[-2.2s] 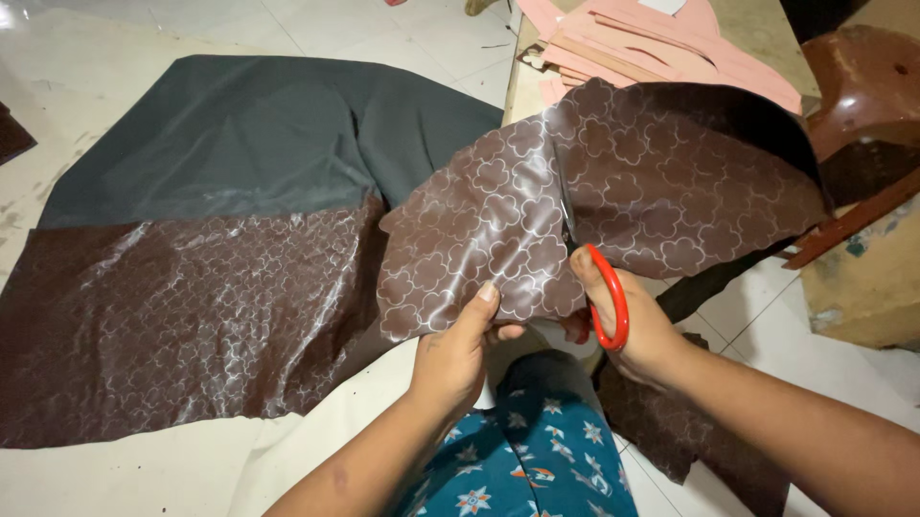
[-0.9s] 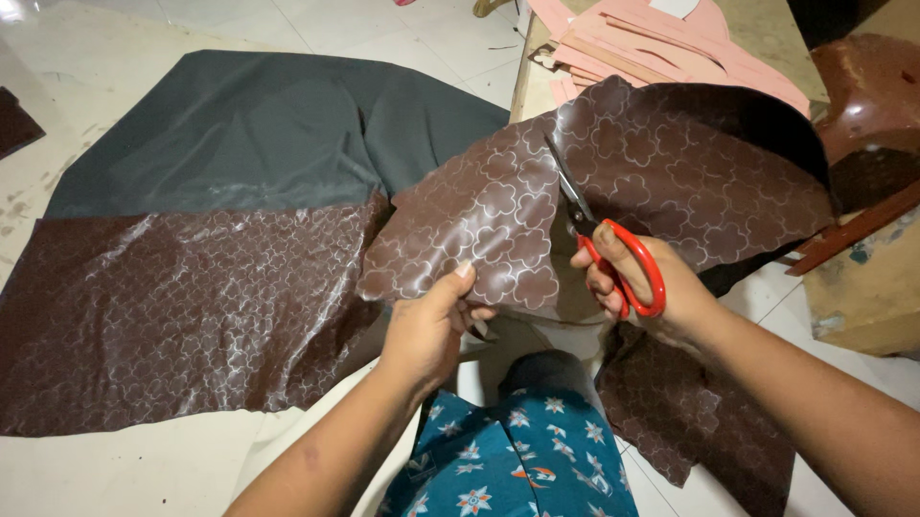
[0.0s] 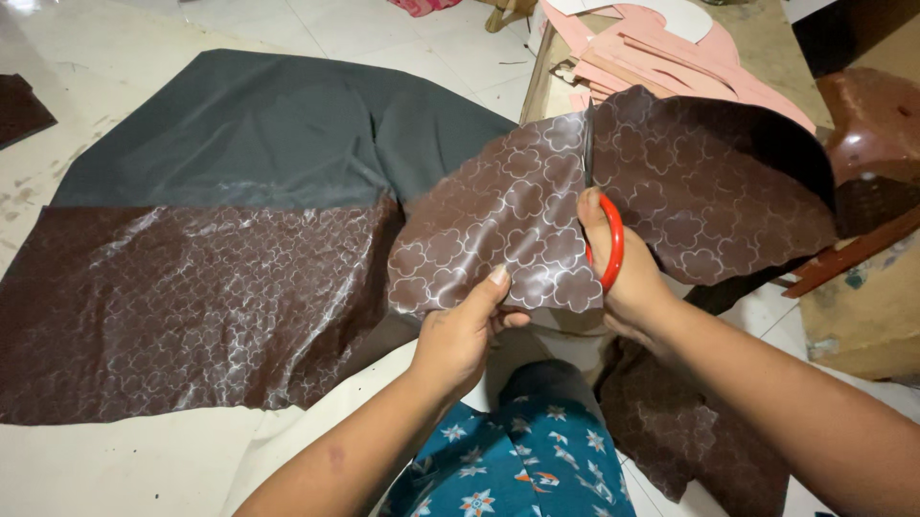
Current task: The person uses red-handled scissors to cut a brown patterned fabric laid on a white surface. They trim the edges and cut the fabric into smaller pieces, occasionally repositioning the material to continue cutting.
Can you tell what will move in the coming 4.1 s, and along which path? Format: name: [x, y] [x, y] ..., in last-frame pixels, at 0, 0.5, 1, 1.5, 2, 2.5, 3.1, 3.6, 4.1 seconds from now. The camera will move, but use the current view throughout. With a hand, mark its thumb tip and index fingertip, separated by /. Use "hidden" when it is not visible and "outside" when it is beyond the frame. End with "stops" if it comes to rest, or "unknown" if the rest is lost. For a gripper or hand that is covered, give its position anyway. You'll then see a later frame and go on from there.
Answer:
red-handled scissors: [598, 208] [601, 192] [594, 197] [592, 200] [568, 145] outside [786, 402] outside hidden
long brown patterned fabric strip: [704, 187] [709, 183] [709, 183] [716, 185] [742, 188] [782, 254] [728, 196] [794, 174] [652, 146]
small triangular brown fabric piece: [496, 230] [496, 224] [493, 225] [490, 230] [431, 236] hidden hidden hidden hidden
left hand: [498, 277]/[521, 286] [491, 272]/[512, 278] [485, 274]/[505, 273] [479, 277]/[500, 274] [430, 277]/[452, 280] [569, 349]/[554, 297] [628, 219]/[635, 213] [605, 171]/[616, 159] [385, 246]/[390, 226]
right hand: [592, 194]/[545, 222] [600, 176]/[587, 216] [604, 182]/[575, 224] [595, 185]/[577, 240] [547, 132]/[541, 181] [888, 283]/[896, 300] [749, 379]/[774, 383] outside unknown

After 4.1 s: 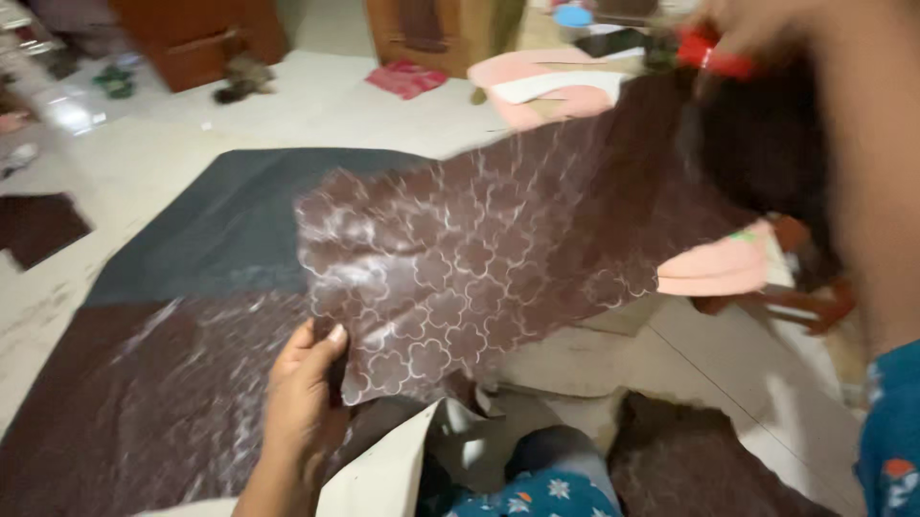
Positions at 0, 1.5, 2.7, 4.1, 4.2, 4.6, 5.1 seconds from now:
red-handled scissors: hidden [590, 267] [567, 406] [554, 397] [553, 384] [547, 382] [559, 372]
long brown patterned fabric strip: [575, 215] [608, 213] [624, 243] [618, 249] stops
left hand: [343, 330]/[349, 310] [445, 351]/[469, 325] [459, 353]/[492, 350] [461, 357]/[490, 355] stops

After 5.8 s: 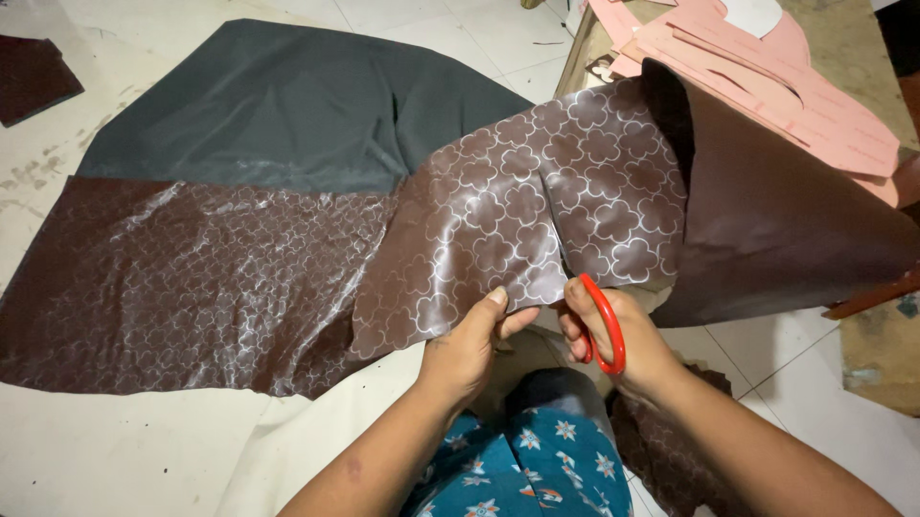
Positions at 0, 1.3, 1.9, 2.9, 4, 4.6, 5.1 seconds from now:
red-handled scissors: [584, 294] [568, 259] [576, 252] [586, 355] [524, 372] [559, 419] [569, 430]
long brown patterned fabric strip: [690, 201] [662, 218] [669, 215] [663, 263] [355, 362] [435, 367] [428, 377]
left hand: [496, 295]/[527, 298] [499, 302]/[517, 293] [489, 296]/[515, 296] [472, 215]/[481, 160] [252, 232]/[272, 212] [395, 343]/[412, 259] [401, 357]/[426, 276]
right hand: [574, 282]/[565, 319] [563, 250]/[536, 276] [575, 242]/[553, 282] [605, 358]/[571, 393] [506, 391]/[500, 357] [598, 413]/[546, 422] [602, 417]/[547, 436]

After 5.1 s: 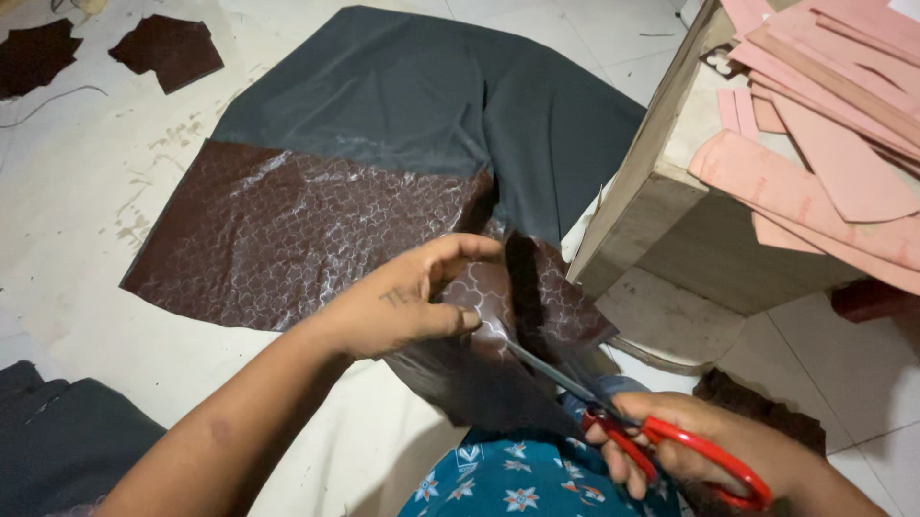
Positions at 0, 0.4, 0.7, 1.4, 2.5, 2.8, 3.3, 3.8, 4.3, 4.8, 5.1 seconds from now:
red-handled scissors: [621, 424] [605, 433] [598, 429] [594, 424] [598, 432] [599, 432] [594, 426] [585, 416] [562, 407] [563, 407] [586, 391]
long brown patterned fabric strip: [489, 345] [484, 342] [494, 351] [496, 343] [502, 348] [505, 342] [510, 352] [505, 351] [467, 355] [458, 354] [498, 350]
left hand: [467, 321]/[499, 252] [475, 344]/[514, 267] [491, 366]/[522, 272] [493, 367]/[526, 277] [496, 378]/[533, 290] [498, 378]/[535, 291] [510, 391]/[543, 301] [500, 384]/[531, 297] [463, 389]/[497, 300] [452, 391]/[489, 300] [471, 389]/[501, 301]
right hand: [658, 416]/[597, 427] [621, 450]/[584, 442] [594, 444]/[573, 430] [608, 433]/[581, 446] [609, 448]/[584, 453] [606, 450]/[578, 447] [608, 434]/[569, 444] [601, 423]/[565, 438] [581, 412]/[556, 438] [568, 421]/[566, 432] [558, 428]/[564, 367]

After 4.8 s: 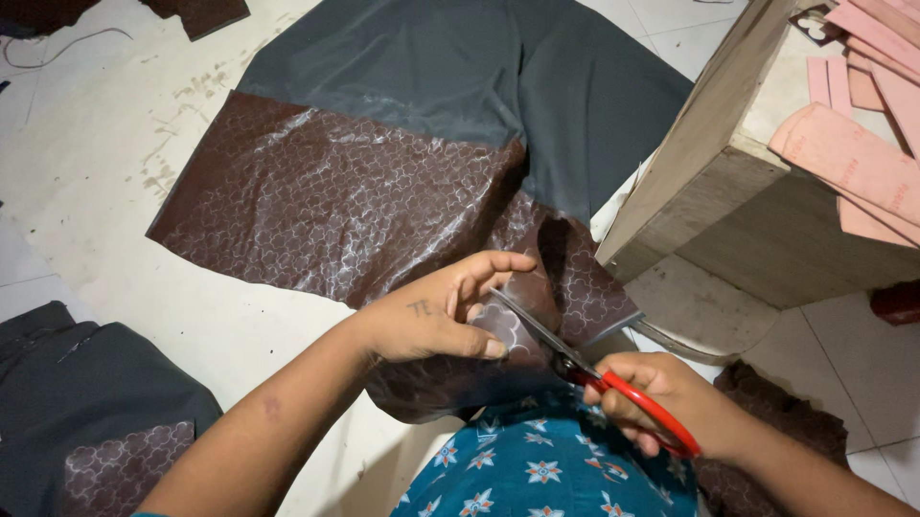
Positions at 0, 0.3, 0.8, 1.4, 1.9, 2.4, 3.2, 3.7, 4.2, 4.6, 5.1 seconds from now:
red-handled scissors: [597, 381] [625, 367] [683, 412] [620, 356] [582, 322] [601, 326] [831, 492] [593, 314] outside outside outside
long brown patterned fabric strip: [503, 319] [542, 318] [606, 297] [546, 254] [507, 262] [500, 255] [457, 332] [428, 325] [619, 241] [751, 184] [790, 197]
brown patterned fabric offcut: hidden hidden [600, 396] [534, 334] [536, 340] [563, 320] [810, 436] [882, 442] stops
left hand: [496, 353]/[537, 268] [513, 354]/[546, 269] [545, 372]/[578, 312] [447, 249]/[452, 223] [408, 265]/[414, 227] [390, 273]/[408, 262] [306, 217]/[343, 206] [159, 250]/[186, 213] [219, 134]/[238, 113] [466, 99]/[471, 88] [517, 212]/[517, 217]
right hand: [602, 395]/[596, 405] [594, 400]/[604, 341] [643, 428]/[661, 386] [594, 354]/[621, 346] [563, 301]/[589, 291] [575, 306]/[581, 312] [805, 476]/[840, 484] [564, 309]/[568, 285] outside outside [918, 180]/outside

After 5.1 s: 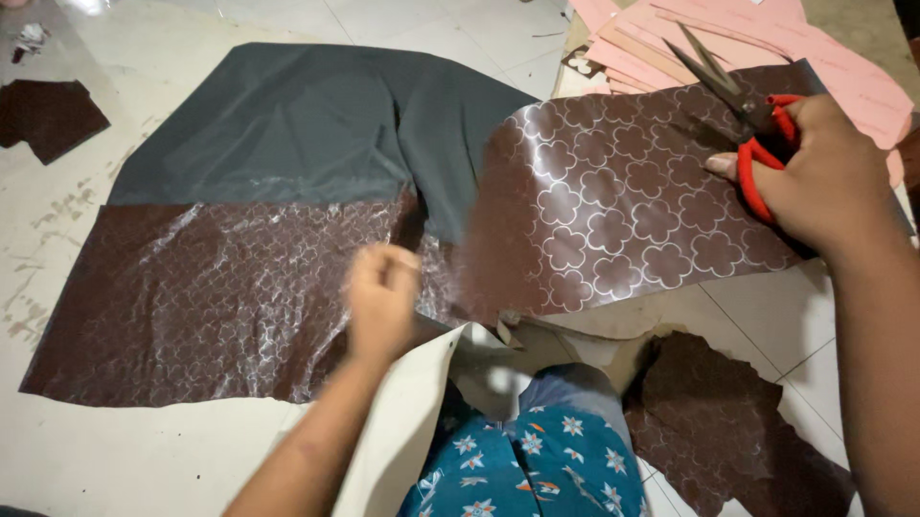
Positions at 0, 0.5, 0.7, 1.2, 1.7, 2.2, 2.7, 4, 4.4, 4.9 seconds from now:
red-handled scissors: [755, 122] [764, 123] [768, 129] [689, 375] [618, 423] [692, 247] [690, 252] [546, 395] [548, 394] [595, 401]
long brown patterned fabric strip: [632, 201] [637, 199] [584, 205] [633, 205] [628, 199] [572, 211] [610, 197] [611, 209] [607, 209] [631, 197]
left hand: [406, 268]/[408, 273] [457, 276]/[518, 257] [449, 299]/[487, 279] [492, 299]/[499, 276] [509, 305]/[504, 299] [466, 358]/[450, 312] [464, 291]/[481, 272] [493, 342]/[507, 348] [498, 341]/[515, 354] [508, 336]/[536, 334]
right hand: [714, 170]/[791, 130] [716, 165]/[797, 122] [720, 162]/[793, 123] [661, 386]/[661, 320] [582, 460]/[594, 391] [649, 276]/[714, 233] [652, 281]/[715, 234] [531, 402]/[520, 379] [537, 403]/[522, 371] [587, 410]/[564, 378]

